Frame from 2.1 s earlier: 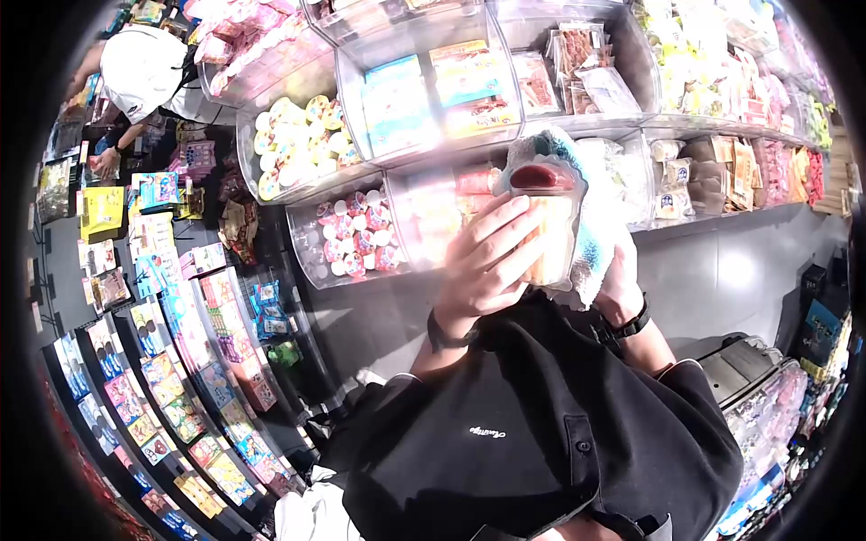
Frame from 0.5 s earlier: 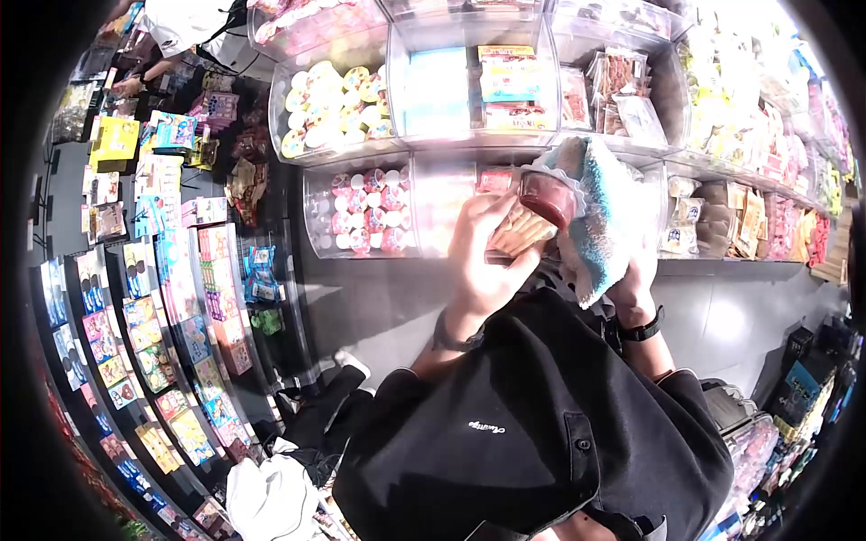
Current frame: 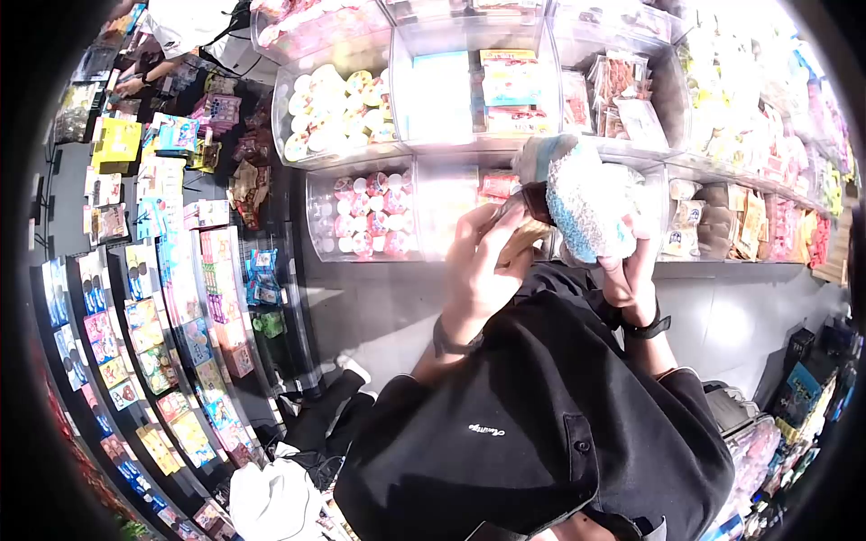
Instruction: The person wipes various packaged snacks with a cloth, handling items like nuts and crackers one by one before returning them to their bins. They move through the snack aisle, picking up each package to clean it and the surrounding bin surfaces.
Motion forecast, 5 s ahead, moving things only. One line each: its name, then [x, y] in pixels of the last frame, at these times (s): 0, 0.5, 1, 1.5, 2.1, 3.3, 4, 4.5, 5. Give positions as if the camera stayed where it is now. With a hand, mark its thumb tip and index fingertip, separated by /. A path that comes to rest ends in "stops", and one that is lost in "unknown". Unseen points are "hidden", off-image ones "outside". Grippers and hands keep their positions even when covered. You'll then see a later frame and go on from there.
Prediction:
blue and white striped cloth: [582, 200] [555, 211] [586, 205] [574, 227] [642, 237] [543, 232] [546, 239] [457, 228] [357, 221]
clear biscuit stick and dip cup: [524, 223] [512, 229] [502, 213] [543, 210] [518, 222] [479, 219] stops
snack cup with red lid: hidden hidden hidden hidden hidden [366, 225] [324, 221] [289, 245] [305, 256]
left hand: [519, 241]/[517, 206] [525, 243]/[517, 200] [509, 229]/[485, 194] [532, 220]/[535, 204] [526, 225]/[504, 207] [380, 216]/[368, 209] [342, 220]/[327, 202] [291, 269]/[280, 219] [331, 264]/[292, 220]
right hand: [595, 250]/[613, 215] [588, 237]/[571, 196] [596, 235]/[606, 202] [590, 263]/[592, 239] [663, 250]/[661, 227] [582, 250]/[580, 232] [573, 259]/[579, 239] [495, 247]/[501, 218] [370, 256]/[375, 224]

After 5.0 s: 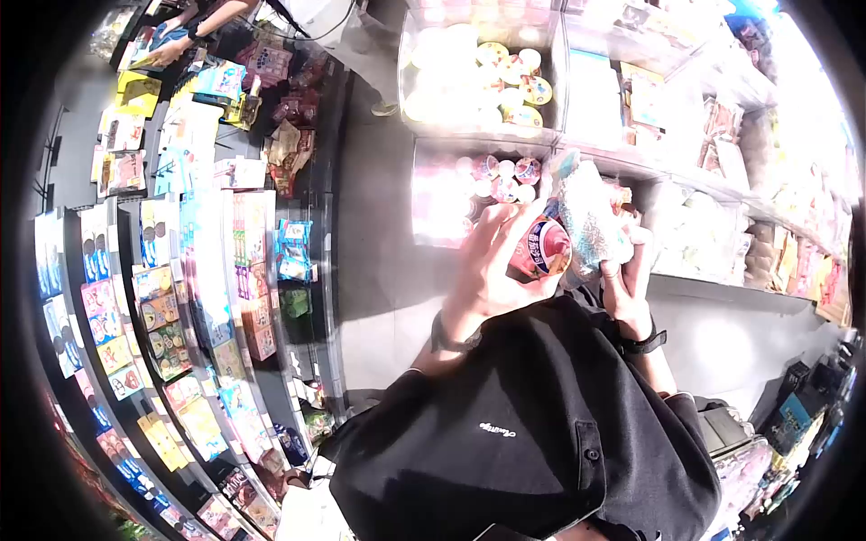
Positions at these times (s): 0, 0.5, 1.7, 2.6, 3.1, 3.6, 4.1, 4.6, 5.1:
blue and white striped cloth: [590, 216] [611, 225] [618, 225] [604, 231] [644, 252] [651, 249] [660, 245] [668, 248] [682, 255]
snack cup with red lid: [540, 248] [595, 236] [654, 214] [569, 231] [475, 195] [482, 193] [476, 188] [476, 188] hidden
snack cup with yellow lid: hidden hidden hidden hidden hidden hidden hidden [452, 71] [468, 57]
left hand: [552, 260]/[536, 198] [587, 277]/[553, 204] [604, 268]/[572, 185] [571, 263]/[558, 218] [482, 200]/[476, 181] [483, 204]/[481, 186] [479, 201]/[478, 199] [455, 95]/[444, 74] [481, 67]/[459, 42]
right hand: [605, 259]/[615, 226] [621, 273]/[637, 246] [624, 255]/[636, 235] [619, 245]/[627, 225] [665, 256]/[675, 240] [678, 257]/[687, 244] [685, 257]/[689, 245] [692, 262]/[695, 249] [702, 276]/[709, 262]

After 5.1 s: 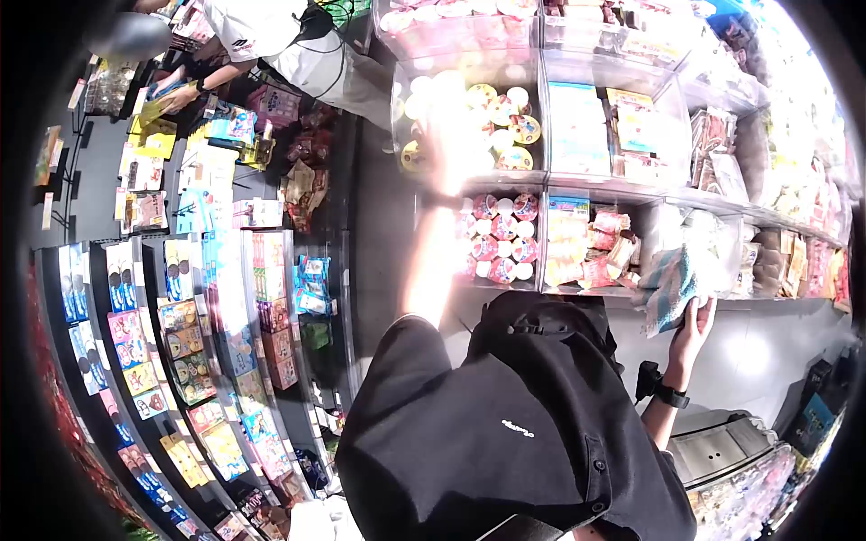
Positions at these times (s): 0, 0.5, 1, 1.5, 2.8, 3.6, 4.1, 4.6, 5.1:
blue and white striped cloth: [674, 281] [647, 243] [587, 271] [655, 258] [669, 296] [719, 267] [758, 259] [769, 267] [770, 255]
snack cup with yellow lid: [453, 108] [560, 210] [559, 245] [582, 247] [449, 113] [460, 113] [460, 113] hidden hidden
flat yellow and red snack box: [636, 166] [636, 166] [636, 166] [636, 166] [636, 166] [636, 166] [636, 166] [654, 161] [695, 214]
left hand: [467, 115]/[442, 95] [544, 222]/[504, 172] [577, 287]/[521, 203] [587, 271]/[573, 212] [473, 114]/[435, 93] [464, 135]/[445, 118] [655, 159]/[640, 159] [675, 152]/[664, 155] [722, 232]/[716, 230]
right hand: [695, 301]/[703, 285] [664, 276]/[685, 251] [602, 261]/[613, 236] [645, 310]/[680, 293] [676, 311]/[689, 304] [728, 284]/[739, 275] [766, 269]/[771, 259] [776, 277]/[781, 269] [777, 270]/[784, 258]

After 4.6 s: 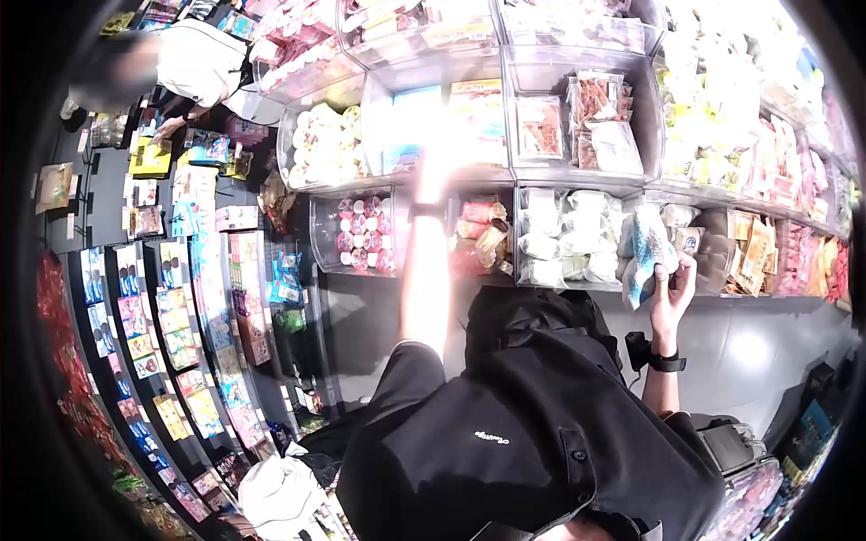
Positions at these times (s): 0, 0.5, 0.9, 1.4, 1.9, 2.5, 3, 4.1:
blue and white striped cloth: [647, 252] [611, 233] [468, 239] [511, 215] [470, 245] [456, 214] [458, 199] [575, 270]
flat yellow and red snack box: [476, 146] [467, 195] [470, 216] [474, 246] [454, 242] [442, 235] [442, 214] [470, 152]
left hand: [463, 134]/[462, 140] [457, 211]/[432, 210] [454, 275]/[439, 277] [441, 281]/[428, 273] [434, 279]/[414, 277] [432, 246]/[413, 214] [426, 227]/[424, 198] [446, 148]/[445, 143]
right hand: [660, 265]/[672, 254] [623, 253]/[642, 237] [483, 284]/[494, 283] [521, 250]/[547, 230] [481, 275]/[492, 267] [478, 245]/[471, 246] [474, 236]/[468, 221] [583, 289]/[599, 285]

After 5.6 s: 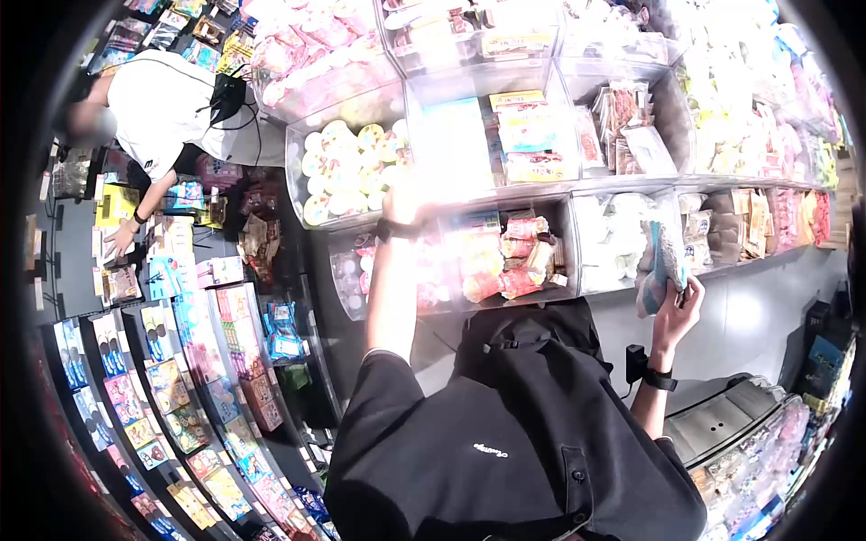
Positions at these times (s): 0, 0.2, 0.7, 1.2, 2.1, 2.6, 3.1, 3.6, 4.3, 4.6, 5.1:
blue and white striped cloth: [662, 265] [667, 269] [630, 247] [517, 230] [660, 290] [669, 286] [707, 259] [738, 247] [740, 235] [745, 227] [697, 244]
flat blue snack box: [457, 181] [453, 179] [511, 230] [489, 231] [460, 168] [468, 174] stops
white translucent snack packet: hidden hidden hidden hidden hidden hidden hidden [638, 233] [631, 230] [652, 233] [667, 256]
left hand: [452, 185]/[450, 175] [448, 178]/[452, 167] [472, 227]/[495, 207] [479, 240]/[495, 217] [461, 167]/[443, 150] [473, 181]/[461, 176] [529, 190]/[517, 179] [632, 249]/[635, 228] [640, 253]/[641, 234] [658, 246]/[645, 223] [679, 264]/[668, 250]
right hand: [675, 281]/[687, 276] [678, 284]/[690, 279] [644, 272]/[663, 261] [530, 269]/[527, 255] [672, 300]/[682, 295] [679, 295]/[689, 291] [713, 271]/[724, 265] [747, 255]/[753, 247] [749, 241]/[754, 233] [754, 233]/[760, 224] [711, 270]/[718, 266]

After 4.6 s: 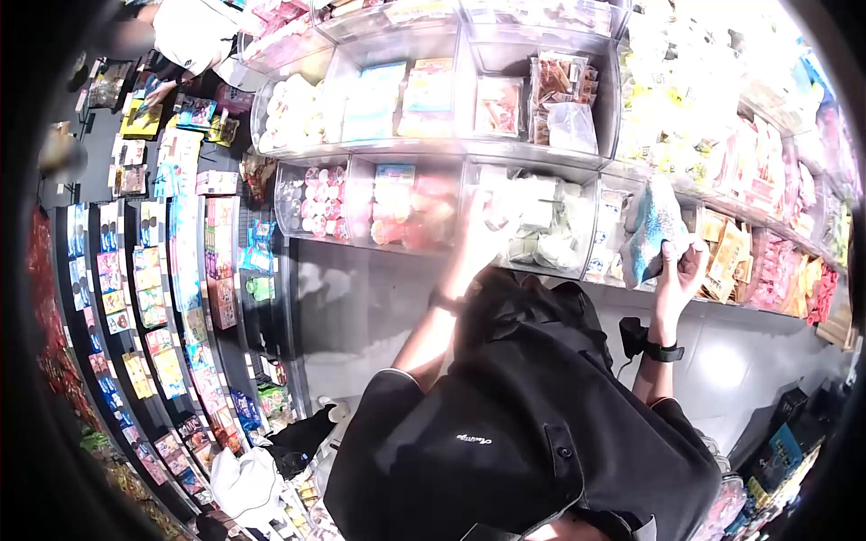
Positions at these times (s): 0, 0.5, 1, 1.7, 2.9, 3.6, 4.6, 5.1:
blue and white striped cloth: [654, 230] [512, 212] [555, 196] [587, 198] [667, 244] [666, 237] [589, 254] [561, 294]
white translucent snack packet: [509, 203] [488, 222] [490, 223] [485, 243] [528, 221] [534, 214] [497, 216] [497, 216]
left hand: [514, 219]/[500, 190] [507, 236]/[488, 215] [503, 251]/[470, 211] [500, 281]/[469, 232] [524, 236]/[528, 214] [540, 239]/[550, 222] [419, 205]/[415, 200] [450, 221]/[444, 212]
right hand: [667, 243]/[682, 234] [541, 253]/[536, 247] [570, 219]/[591, 198] [605, 218]/[630, 201] [685, 251]/[694, 239] [686, 245]/[693, 237] [601, 285]/[600, 273] [525, 322]/[548, 314]

